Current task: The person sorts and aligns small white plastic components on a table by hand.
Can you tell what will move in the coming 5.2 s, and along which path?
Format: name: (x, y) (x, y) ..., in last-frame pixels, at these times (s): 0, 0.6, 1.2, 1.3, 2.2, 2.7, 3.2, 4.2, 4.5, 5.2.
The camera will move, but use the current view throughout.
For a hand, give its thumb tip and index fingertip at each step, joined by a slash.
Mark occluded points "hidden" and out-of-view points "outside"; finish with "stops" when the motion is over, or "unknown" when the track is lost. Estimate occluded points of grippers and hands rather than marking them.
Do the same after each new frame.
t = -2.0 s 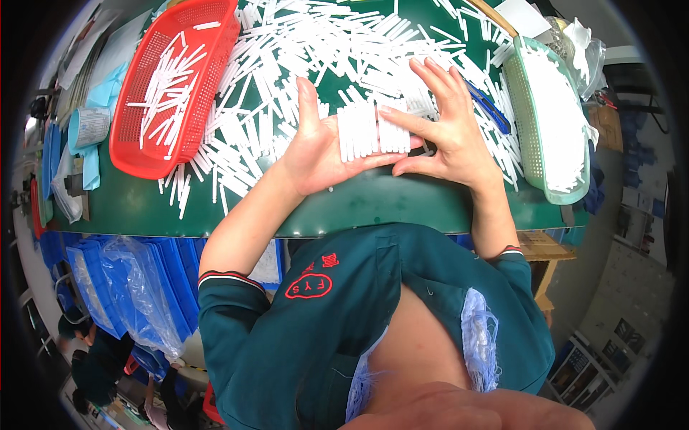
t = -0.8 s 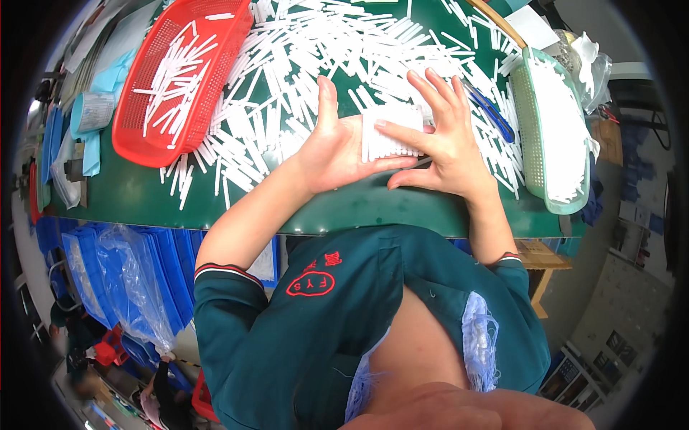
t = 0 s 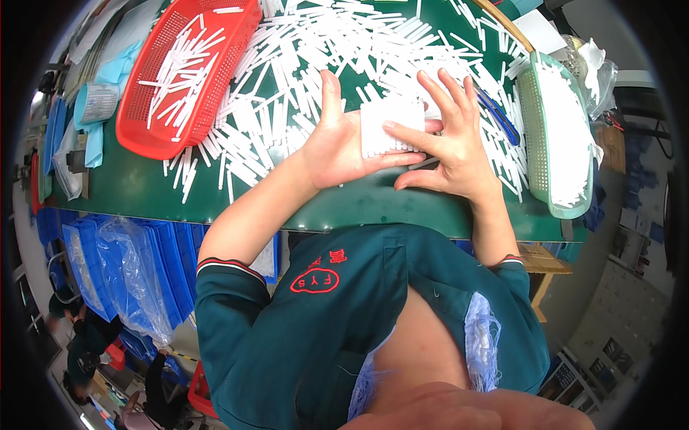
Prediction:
bunch of white plastic tubes: (390, 127) (382, 122) (374, 116) (372, 115) (371, 114) (377, 120) (382, 115) stops
right hand: (397, 184)/(391, 126) (412, 174)/(416, 117) (432, 170)/(452, 164) (461, 157)/(476, 170) (411, 171)/(422, 150) (391, 215)/(385, 163) (399, 203)/(395, 147) (387, 216)/(374, 165) (393, 213)/(382, 161) (391, 213)/(382, 164)

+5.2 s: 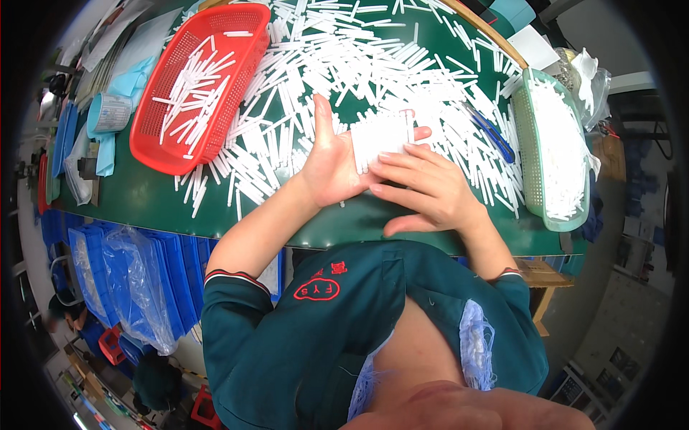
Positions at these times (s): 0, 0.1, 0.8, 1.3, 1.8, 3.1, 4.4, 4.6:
bunch of white plastic tubes: (381, 139) (381, 137) (380, 136) (381, 138) (384, 138) (388, 143) (379, 130) (343, 98)
left hand: (307, 89)/(410, 113) (302, 86)/(409, 111) (301, 88)/(408, 112) (302, 89)/(405, 112) (306, 89)/(409, 115) (308, 92)/(410, 118) (302, 86)/(404, 105) (308, 75)/(355, 69)
right hand: (389, 230)/(381, 184) (404, 237)/(403, 194) (408, 179)/(428, 138) (399, 184)/(409, 122) (397, 186)/(397, 134) (385, 211)/(380, 167) (413, 222)/(429, 201) (408, 211)/(426, 198)

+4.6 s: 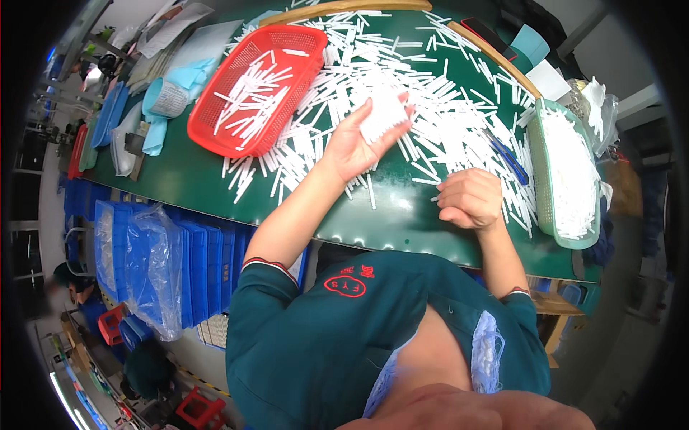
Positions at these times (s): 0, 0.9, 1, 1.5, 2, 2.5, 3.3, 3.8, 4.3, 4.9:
left hand: (355, 94)/(393, 93) (334, 40)/(338, 19) (346, 51)/(356, 33) (362, 55)/(369, 41) (371, 37)/(362, 34) (328, 18)/(323, 14) (323, 22)/(319, 15) (323, 35)/(325, 29) (337, 29)/(328, 28) (347, 14)/(337, 12)
right hand: (431, 214)/(447, 204) (392, 256)/(425, 239) (390, 255)/(421, 240) (391, 237)/(421, 231) (391, 232)/(422, 227) (391, 231)/(422, 227) (391, 228)/(420, 226) (392, 225)/(420, 224) stops

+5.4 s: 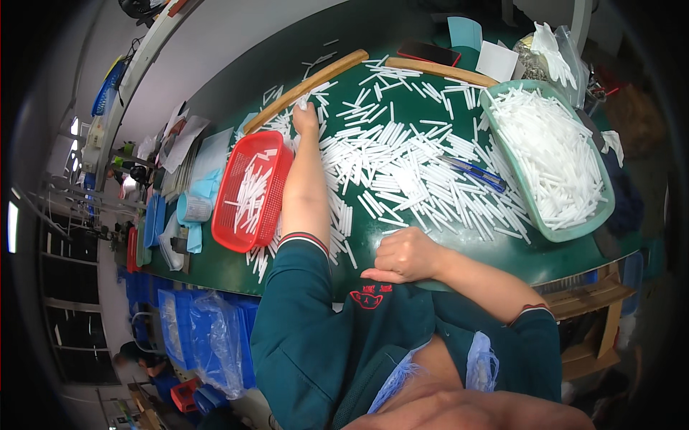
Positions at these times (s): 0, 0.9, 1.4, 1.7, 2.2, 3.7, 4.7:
bunch of white plastic tubes: (303, 103) (306, 103) (305, 89) (349, 129) (385, 227) (392, 228) (398, 228)
left hand: (311, 100)/(302, 103) (311, 97)/(306, 101) (313, 83)/(312, 85) (351, 110)/(358, 113) (398, 206)/(406, 204) (363, 190)/(414, 201) (349, 190)/(419, 200)
right hand: (367, 274)/(396, 267) (369, 273)/(395, 265) (369, 271)/(395, 264) (375, 252)/(375, 224) (381, 248)/(369, 199) (403, 238)/(400, 180) (389, 253)/(382, 195)

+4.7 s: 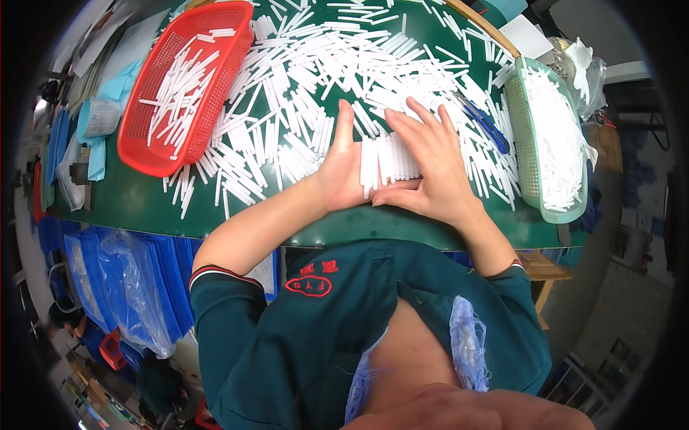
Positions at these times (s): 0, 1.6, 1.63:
right hand: (380, 191)/(392, 116) (395, 171)/(416, 96) (398, 172)/(420, 94)

